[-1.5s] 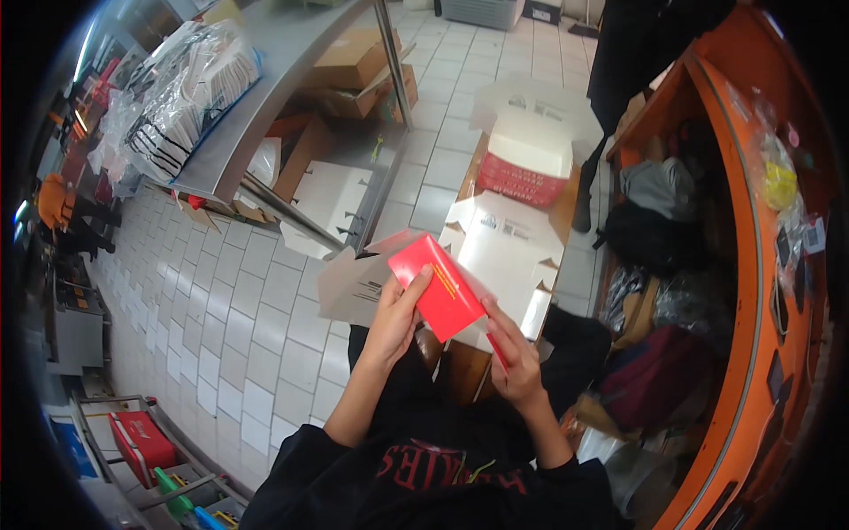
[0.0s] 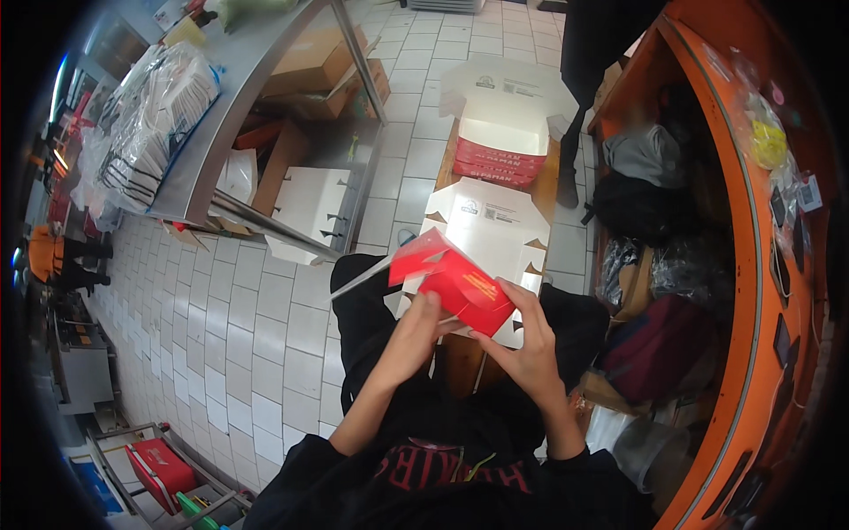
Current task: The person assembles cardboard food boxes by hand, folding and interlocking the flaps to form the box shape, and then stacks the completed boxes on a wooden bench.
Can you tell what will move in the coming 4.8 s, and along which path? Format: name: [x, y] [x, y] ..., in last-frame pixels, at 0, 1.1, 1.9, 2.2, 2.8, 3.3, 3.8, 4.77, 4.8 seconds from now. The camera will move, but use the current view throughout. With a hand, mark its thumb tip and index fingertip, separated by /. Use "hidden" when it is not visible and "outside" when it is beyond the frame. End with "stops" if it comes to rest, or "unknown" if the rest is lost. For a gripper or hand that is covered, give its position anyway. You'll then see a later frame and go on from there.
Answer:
red and white cardboard food box: [454, 284] [441, 296] [534, 173] [517, 95] [503, 98] [509, 107] [506, 112] [514, 116] [514, 115]
left hand: [419, 284]/[445, 268] [464, 301]/[459, 294] [434, 167]/[447, 171] [451, 109]/[453, 113] [466, 118]/[464, 116] [462, 117]/[463, 114] [459, 117]/[462, 105] [486, 117]/[477, 95] [487, 117]/[478, 95]
right hand: [480, 335]/[507, 285] [483, 344]/[520, 299] [600, 197]/[593, 186] [574, 103]/[574, 103] [552, 124]/[549, 134] [543, 129]/[551, 133] [550, 126]/[551, 126] [559, 127]/[561, 125] [559, 127]/[561, 125]

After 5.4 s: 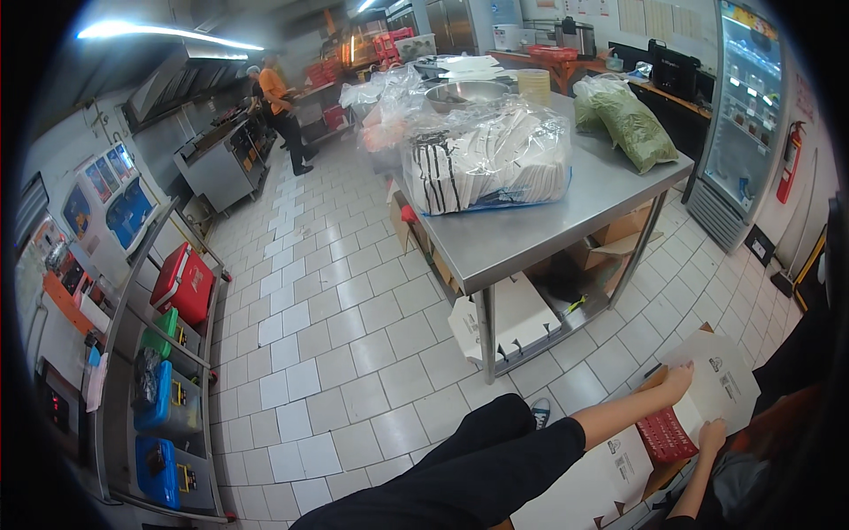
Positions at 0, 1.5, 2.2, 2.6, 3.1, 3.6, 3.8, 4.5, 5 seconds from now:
red and white cardboard food box: [590, 488] [590, 488] [590, 488] [569, 493] [589, 499] [568, 521] [583, 511] [593, 508] [579, 504]
left hand: [676, 383]/[686, 358] [670, 386]/[685, 356] [619, 405]/[622, 379] [556, 453]/[558, 432] [555, 447]/[563, 424] [529, 452]/[536, 441] [548, 458]/[553, 456] [553, 480]/[564, 483] [548, 482]/[549, 473]
right hand: [708, 422]/[714, 423] [709, 421]/[709, 429] [657, 481]/[668, 476] outside/[594, 529] outside/[588, 527] outside outside outside/[598, 529] outside

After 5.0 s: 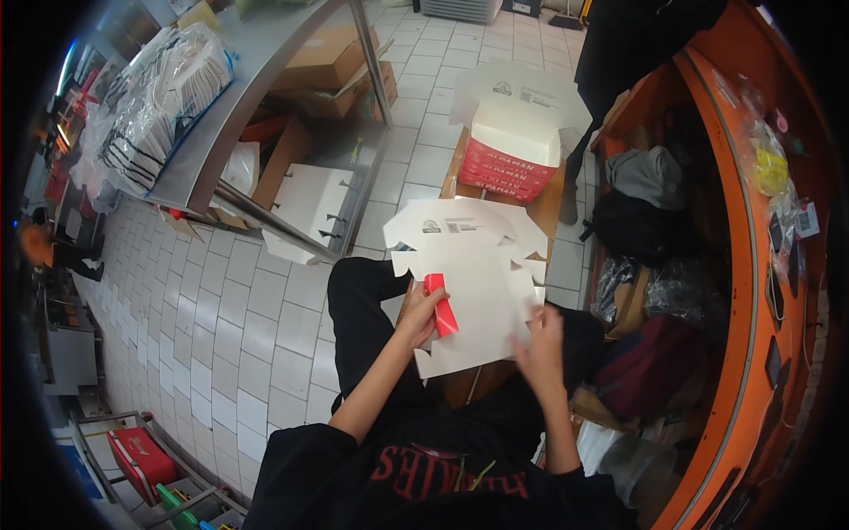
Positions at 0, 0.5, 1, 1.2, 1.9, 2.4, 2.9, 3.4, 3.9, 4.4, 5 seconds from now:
red and white cardboard food box: [468, 285] [457, 247] [454, 261] [481, 270] [495, 274] [467, 277] [467, 281] [516, 248] [524, 280] [505, 283] [475, 289]
left hand: [449, 291]/[443, 283] [453, 295]/[439, 285] [465, 302]/[440, 272] [471, 315]/[454, 256] [447, 334]/[472, 281] [444, 319]/[446, 254] [451, 323]/[453, 258] [470, 314]/[479, 245] [490, 316]/[481, 240] [389, 281]/[405, 240] [483, 317]/[470, 285]
right hand: [513, 341]/[523, 311] [482, 344]/[490, 348] [467, 347]/[477, 351] [461, 340]/[471, 344] [544, 274]/[514, 274] [491, 301]/[483, 296] [491, 296]/[488, 282] [512, 267]/[513, 269] [504, 286]/[500, 270] [537, 308]/[524, 291] [476, 316]/[508, 277]

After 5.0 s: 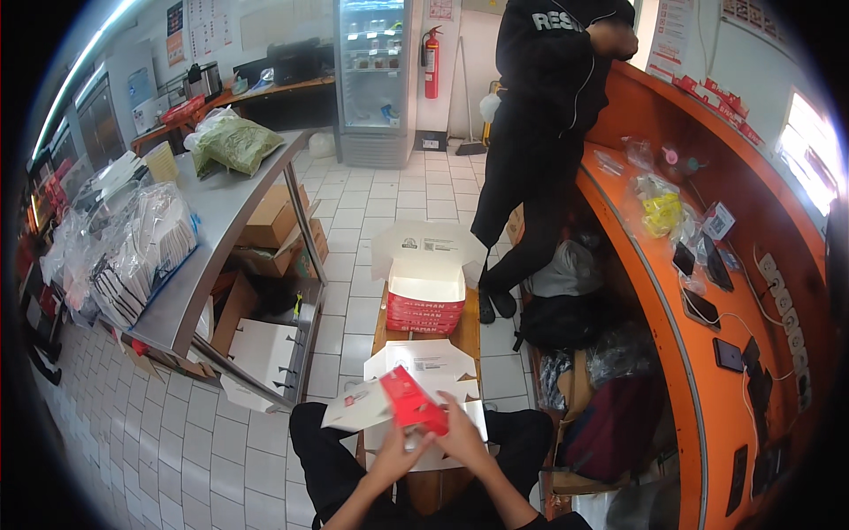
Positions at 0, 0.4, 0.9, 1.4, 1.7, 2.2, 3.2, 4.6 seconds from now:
red and white cardboard food box: [395, 403] [407, 365] [395, 384] [415, 400] [424, 391] [418, 394] [383, 397] [401, 386]
left hand: [424, 431]/[408, 409] [381, 372]/[381, 359] [378, 368]/[381, 353] [379, 372]/[390, 369] [385, 375]/[391, 365] [392, 380]/[397, 368] [368, 382]/[380, 368] [382, 401]/[378, 401]
right hand: [419, 433]/[439, 397] [406, 435]/[410, 384] [431, 422]/[413, 409] [439, 441]/[410, 440] [448, 437]/[432, 420] [449, 427]/[445, 411] [421, 444]/[410, 422] [429, 422]/[439, 385]

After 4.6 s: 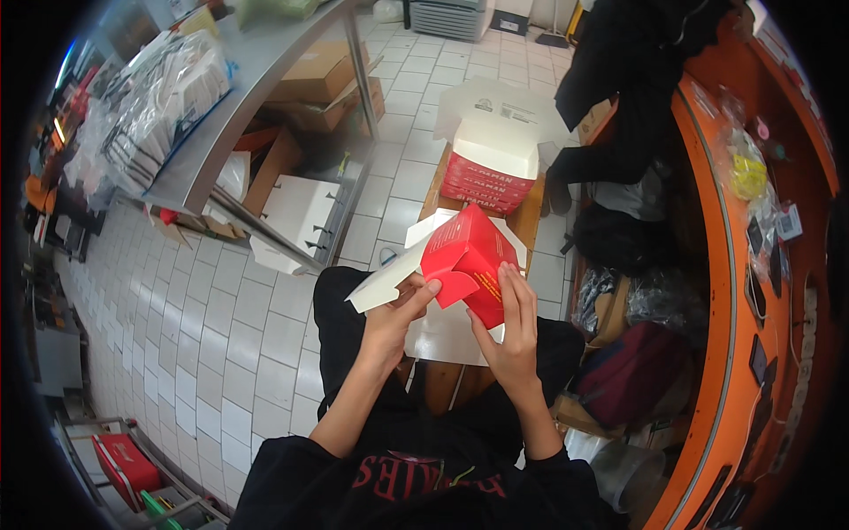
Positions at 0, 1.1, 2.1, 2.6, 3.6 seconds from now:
red and white cardboard food box: [458, 262] [447, 263] [476, 301] [476, 253] [503, 131]
left hand: [431, 276]/[426, 275] [457, 275]/[453, 306] [443, 309]/[448, 304] [420, 230]/[429, 224] [463, 144]/[462, 133]
right hand: [478, 313]/[505, 270] [481, 313]/[509, 266] [529, 311]/[538, 293] [538, 265]/[534, 253] [544, 143]/[545, 154]

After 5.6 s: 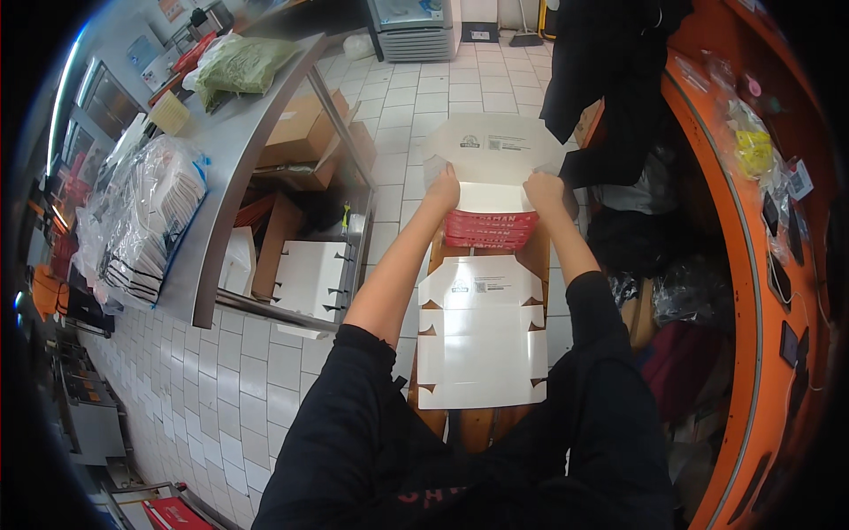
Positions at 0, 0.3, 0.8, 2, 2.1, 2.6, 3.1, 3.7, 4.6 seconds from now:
red and white cardboard food box: [480, 331] [480, 331] [480, 331] [485, 348] [485, 347] [476, 348] [435, 336] [425, 310] [508, 340]
left hand: [448, 194]/[446, 163] [447, 200]/[444, 163] [424, 316]/[404, 300] [414, 359]/[440, 359] [410, 355]/[441, 355] [438, 373]/[446, 362] [426, 357]/[420, 352] [460, 375]/[437, 365] [477, 422]/[491, 370]
right hand: [528, 182]/[534, 188] [529, 184]/[534, 189] [546, 298]/[552, 298] [554, 372]/[556, 362] [556, 371]/[558, 362] [553, 369]/[556, 357] [476, 429]/[481, 424] [487, 413]/[493, 416] [560, 347]/[536, 342]

